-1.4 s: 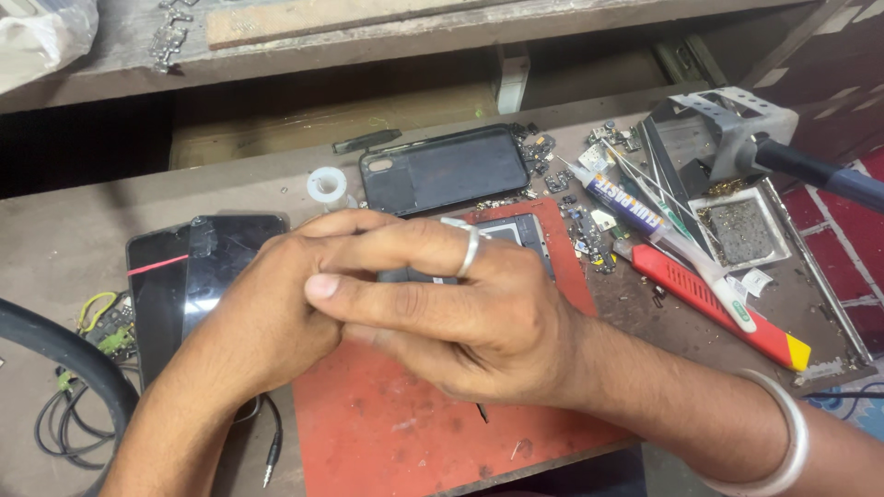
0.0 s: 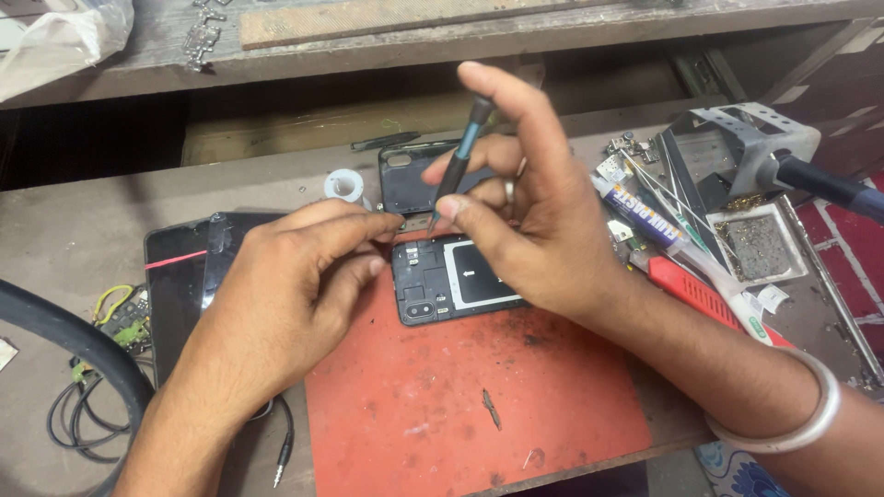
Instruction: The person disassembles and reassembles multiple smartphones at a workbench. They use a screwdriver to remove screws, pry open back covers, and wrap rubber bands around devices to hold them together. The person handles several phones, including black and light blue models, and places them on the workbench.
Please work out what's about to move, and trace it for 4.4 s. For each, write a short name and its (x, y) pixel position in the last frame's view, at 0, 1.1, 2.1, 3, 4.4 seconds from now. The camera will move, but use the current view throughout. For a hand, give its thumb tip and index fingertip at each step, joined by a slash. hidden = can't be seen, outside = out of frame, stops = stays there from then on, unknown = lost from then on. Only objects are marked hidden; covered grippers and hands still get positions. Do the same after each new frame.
black and teal screwdriver: (460, 159) (463, 164) (459, 176) (445, 201) (444, 201)
left hand: (381, 264)/(402, 220) (436, 318)/(421, 232) (434, 319)/(420, 239) stops
right hand: (451, 200)/(476, 68) (455, 203)/(473, 80) (443, 210)/(459, 98) (433, 184)/(433, 123) (430, 175)/(425, 126)

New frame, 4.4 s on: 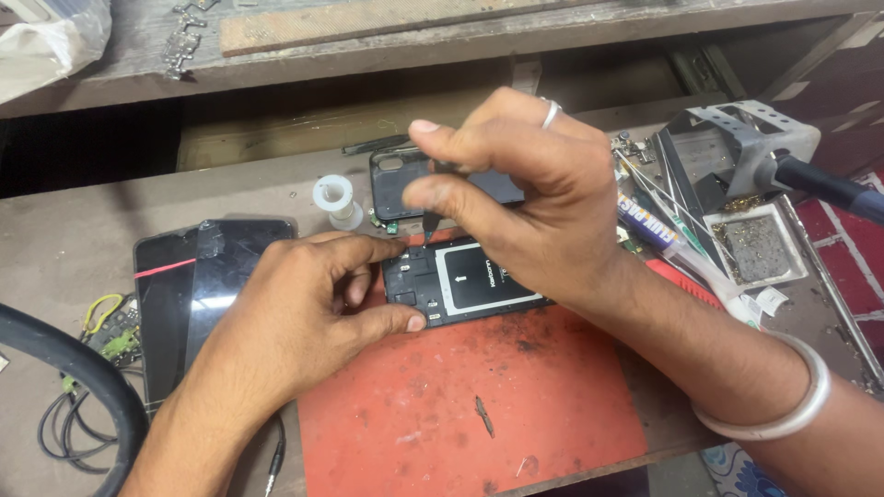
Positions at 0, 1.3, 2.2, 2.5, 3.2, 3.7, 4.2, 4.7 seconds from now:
black smartphone: (467, 279) (468, 281) (476, 281) (476, 281) (485, 286) (487, 293) (511, 270) (505, 275)
black and teal screwdriver: (434, 207) (434, 203) (528, 124) (610, 122) (614, 218) (590, 188) stops
left hand: (425, 326)/(408, 245) (429, 326)/(409, 245) (376, 245)/(383, 219) (376, 253)/(376, 230) (434, 340)/(397, 246) (429, 321)/(418, 253) (434, 302)/(431, 262) (430, 300)/(423, 266)
right hand: (418, 181)/(412, 132) (441, 187)/(420, 136) (521, 137)/(542, 29) (633, 112)/(655, 75) (623, 238)/(639, 227) (530, 286)/(512, 234) (548, 270)/(550, 251) (546, 283)/(542, 259)

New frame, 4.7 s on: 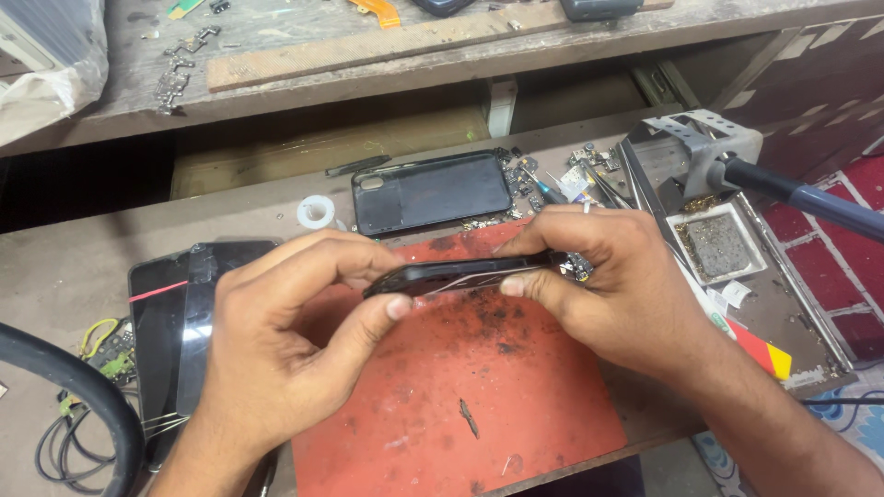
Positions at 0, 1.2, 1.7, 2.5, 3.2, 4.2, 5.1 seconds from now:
black smartphone: (463, 273) (446, 284) (446, 295) (448, 295) (452, 261) (476, 269) (477, 265)
black phone back cover: (431, 192) (497, 155) (490, 189) (449, 294) (451, 263) (475, 287) (475, 272)
left hand: (399, 301)/(392, 270) (379, 271)/(393, 259) (371, 265)/(400, 243) (375, 271)/(405, 249) (373, 267)/(386, 220) (393, 285)/(419, 268) (409, 277)/(416, 250)
right hand: (511, 281)/(506, 260) (533, 166)/(542, 165) (541, 235)/(491, 182) (470, 351)/(428, 287) (538, 234)/(519, 213) (538, 232)/(523, 238) (540, 262)/(540, 247)

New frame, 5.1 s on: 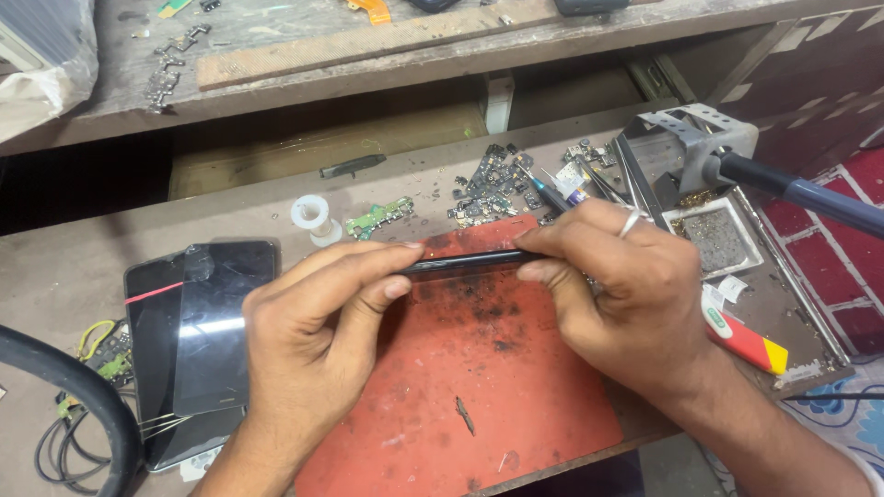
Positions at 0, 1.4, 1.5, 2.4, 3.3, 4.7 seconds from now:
black smartphone: (467, 261) (469, 253) (465, 250) (439, 258) (446, 245) (413, 261)
black phone back cover: (467, 268) (469, 260) (465, 257) (439, 263) (449, 254) hidden
left hand: (401, 274)/(408, 247) (410, 273)/(420, 236) (402, 274)/(412, 236) (403, 274)/(399, 267) (408, 273)/(391, 256) (382, 252)/(375, 223)
right hand: (533, 257)/(533, 242) (512, 254)/(503, 171) (514, 257)/(497, 171) (536, 239)/(507, 226) (531, 244)/(521, 226) (435, 52)/(438, 10)

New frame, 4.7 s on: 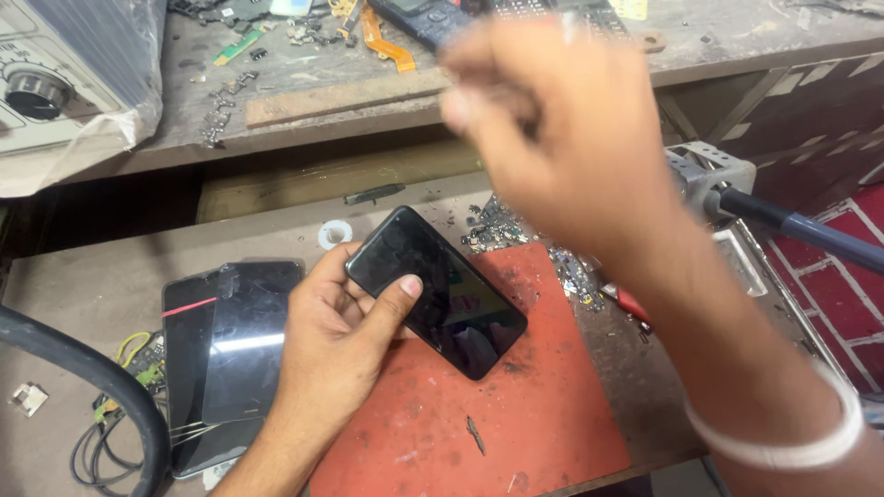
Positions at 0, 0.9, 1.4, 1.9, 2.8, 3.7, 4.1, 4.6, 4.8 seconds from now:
black smartphone: (437, 293) outside (388, 49) (403, 125) (484, 334) (448, 245) (510, 231) (516, 310) (509, 293)
tan rubber band: hidden hidden hidden hidden hidden (471, 179) (527, 200) (520, 205) (521, 205)
left hand: (409, 283)/(402, 256) outside unknown
right hand: (465, 113)/(469, 79) outside unknown

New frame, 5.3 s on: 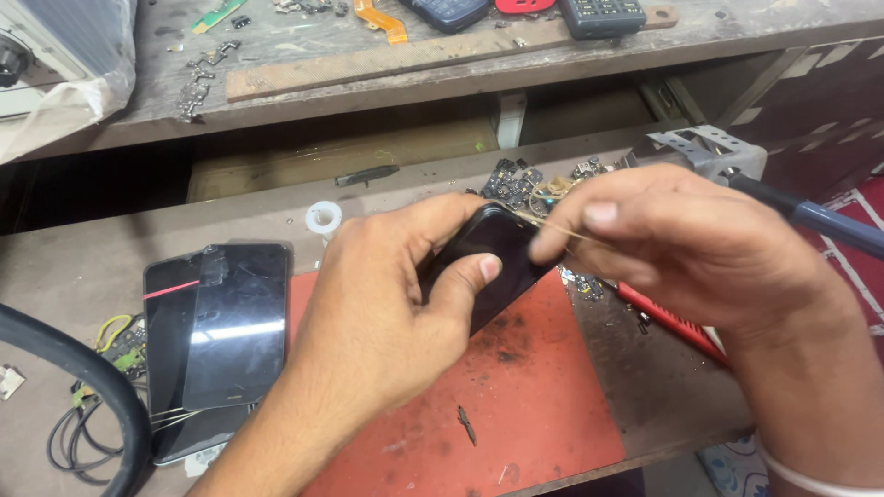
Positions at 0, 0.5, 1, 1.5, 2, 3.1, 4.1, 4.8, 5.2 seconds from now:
black smartphone: (490, 269) (523, 239) (446, 229) (430, 236) (461, 292) (464, 202) (406, 227) (405, 233) (407, 234)
tan rubber band: (555, 228) (520, 209) (460, 246) (444, 232) (458, 278) (465, 179) (424, 218) (419, 220) (413, 218)
left hand: (485, 261)/(500, 224) (498, 292)/(492, 253) (435, 208)/(429, 180) (404, 188)/(425, 148) (430, 203)/(458, 190) (515, 196)/(386, 108) (353, 138)/(400, 96) (358, 141)/(408, 106) (357, 141)/(409, 107)
right hand: (605, 202)/(554, 234) (529, 286)/(526, 152) (511, 314)/(547, 221) (502, 304)/(520, 219) (471, 320)/(496, 302) (498, 270)/(516, 256) (537, 370)/(493, 313) (540, 404)/(487, 321) (529, 406)/(483, 331)

